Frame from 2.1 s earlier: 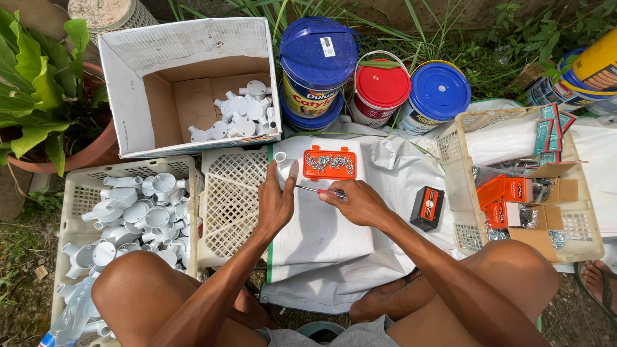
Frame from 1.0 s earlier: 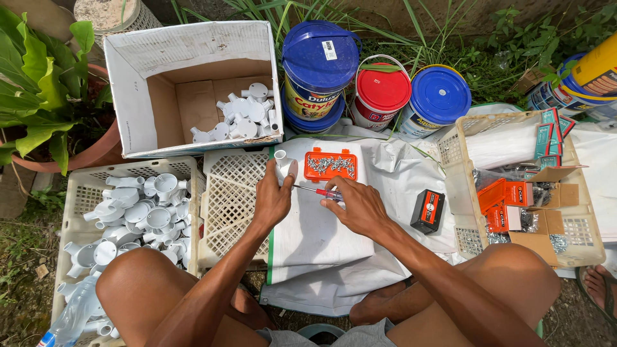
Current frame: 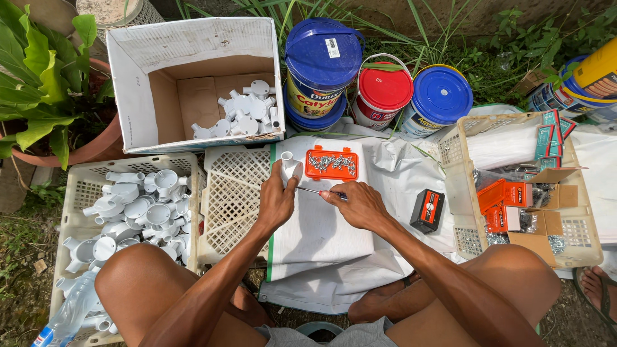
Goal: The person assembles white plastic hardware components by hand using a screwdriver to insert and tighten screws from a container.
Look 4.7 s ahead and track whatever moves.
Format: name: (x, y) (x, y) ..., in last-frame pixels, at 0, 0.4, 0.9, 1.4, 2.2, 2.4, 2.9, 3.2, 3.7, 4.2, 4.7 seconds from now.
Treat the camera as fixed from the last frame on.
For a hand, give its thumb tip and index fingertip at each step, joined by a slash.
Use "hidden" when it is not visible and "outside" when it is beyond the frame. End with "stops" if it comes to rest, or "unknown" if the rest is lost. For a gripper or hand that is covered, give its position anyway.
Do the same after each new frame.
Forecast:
red and blue screwdriver: (326, 194) (322, 180) (311, 218) (314, 225) (316, 214) stops
white plastic junction box: (291, 168) (269, 146) (229, 97) (226, 99) hidden hidden hidden hidden hidden hidden hidden
white plastic junction box: hidden hidden hidden hidden hidden hidden hidden hidden (158, 232) (224, 202) (297, 191)
left hand: (296, 179)/(289, 163) (278, 153)/(268, 139) (234, 102)/(224, 104) (237, 110)/(239, 115) (159, 141)/(167, 144) (129, 180)/(142, 186) (159, 267)/(159, 260) (163, 268)/(169, 267) (157, 226)/(141, 224) (208, 194)/(207, 191) (281, 181)/(279, 178)
right hand: (325, 190)/(329, 201) (322, 181)/(328, 189) (312, 220)/(317, 218) (311, 226)/(320, 224) (317, 221)/(317, 211) (310, 220)/(312, 204) (336, 217)/(329, 202) (369, 250)/(356, 237) (321, 198)/(322, 193) (312, 210)/(312, 202) (339, 210)/(338, 202)

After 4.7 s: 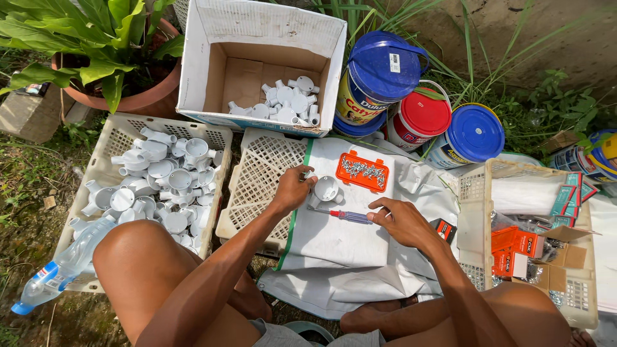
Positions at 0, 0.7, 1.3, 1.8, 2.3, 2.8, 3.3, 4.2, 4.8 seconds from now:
round white plastic lid: hidden hidden hidden (179, 182) (314, 176) (345, 182) (333, 182) stops
left hand: (314, 176)/(311, 173) (193, 172)/(197, 172) (195, 239)/(197, 230) (176, 190)/(180, 179) (314, 187)/(322, 182) (315, 177)/(324, 164) (324, 194)/(322, 168) stops
right hand: (372, 216)/(370, 209) (340, 299)/(339, 293) (316, 279)/(315, 275) (314, 270)/(314, 264) (350, 188)/(344, 186) (355, 182)/(357, 175) (340, 177)/(337, 170) stops

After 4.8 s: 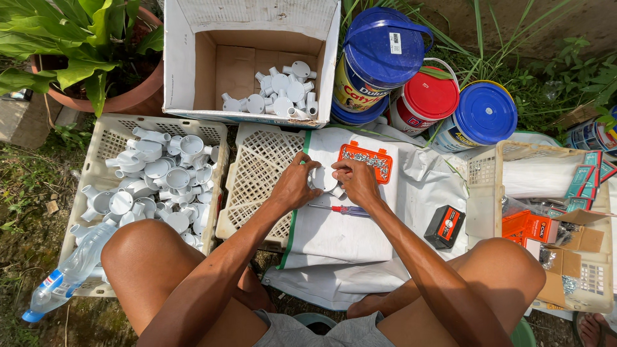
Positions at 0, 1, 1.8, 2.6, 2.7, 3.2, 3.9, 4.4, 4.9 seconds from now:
white plastic junction box: (322, 179) (322, 181) (334, 176) (334, 174) (334, 174) (335, 173) (334, 178) (327, 175) (328, 177)
round white plastic lid: (327, 178) (326, 180) (339, 173) (340, 172) (340, 172) (341, 170) (337, 176) (330, 175) (331, 177)
left hand: (318, 193)/(318, 167) (321, 195)/(320, 168) (334, 191)/(335, 159) (333, 191)/(333, 159) (333, 191)/(333, 159) (335, 188)/(336, 155) (338, 178)/(336, 170) (334, 174)/(328, 172) (334, 176)/(329, 174)
right hand: (335, 175)/(333, 167) (335, 175)/(334, 169) (339, 174)/(338, 170) (340, 173)/(339, 169) (339, 174)/(338, 169) (340, 171)/(339, 168) (340, 179)/(338, 174) (375, 170)/(373, 167) (376, 171)/(373, 165)

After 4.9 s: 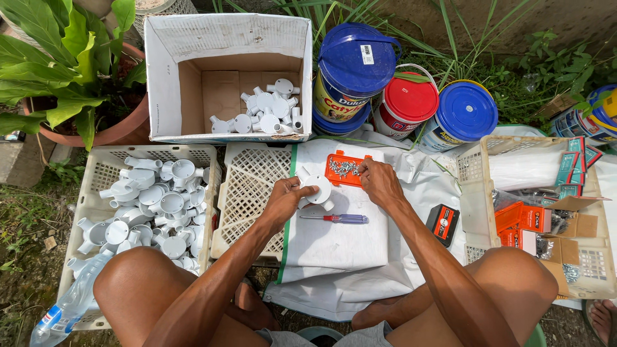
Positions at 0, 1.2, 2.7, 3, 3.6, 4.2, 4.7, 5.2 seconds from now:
red and blue screwdriver: (334, 218) (334, 218) (334, 218) (334, 218) (334, 218) (331, 219) (362, 198) (361, 200)
white plastic junction box: (315, 190) (323, 199) (323, 197) (323, 197) (322, 198) (309, 183) (310, 178) (317, 184)
left hand: (319, 188)/(315, 186) (329, 197)/(326, 195) (327, 193)/(324, 190) (327, 194)/(324, 191) (326, 195)/(324, 193) (315, 185)/(309, 176) (316, 186)/(306, 174) (323, 192)/(314, 181)
right hand: (363, 179)/(360, 173) (330, 190)/(326, 186) (330, 185)/(326, 183) (329, 186)/(326, 183) (326, 186)/(329, 185) (339, 229)/(339, 215) (369, 204)/(371, 202) (366, 205)/(368, 204)

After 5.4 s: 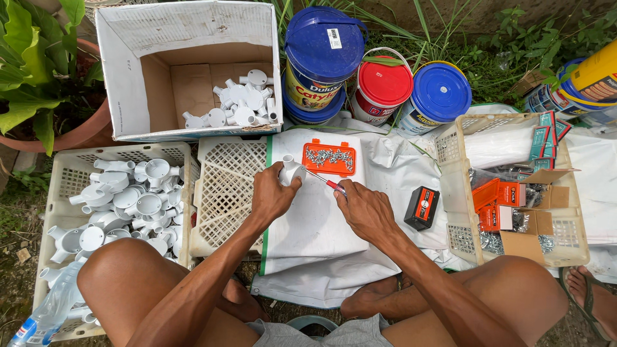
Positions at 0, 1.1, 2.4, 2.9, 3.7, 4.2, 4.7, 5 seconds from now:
right hand: (339, 191)/(342, 189) (336, 176)/(340, 191) (333, 181)/(336, 170) (327, 192)/(333, 182) (328, 191)/(335, 185) (329, 181)/(334, 183) (332, 183)/(340, 173) (328, 182)/(341, 182)

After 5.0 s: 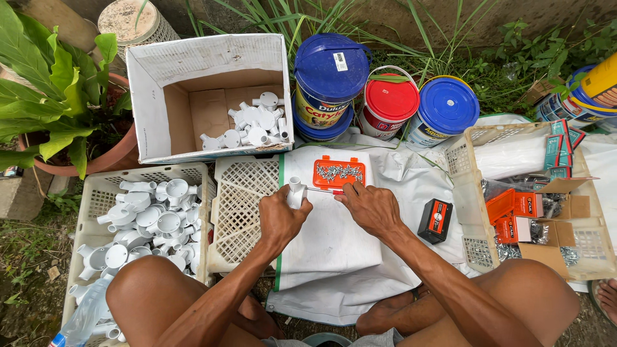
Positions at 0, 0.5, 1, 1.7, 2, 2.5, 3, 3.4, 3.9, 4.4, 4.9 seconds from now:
right hand: (338, 196)/(351, 197) (335, 202)/(345, 193) (335, 196)/(349, 198) (338, 195)/(347, 185) (339, 196)/(351, 202) (341, 192)/(350, 185) (334, 197)/(347, 210) (338, 202)/(346, 191) (337, 192)/(350, 195) (338, 203)/(346, 189) (336, 194)/(346, 191)

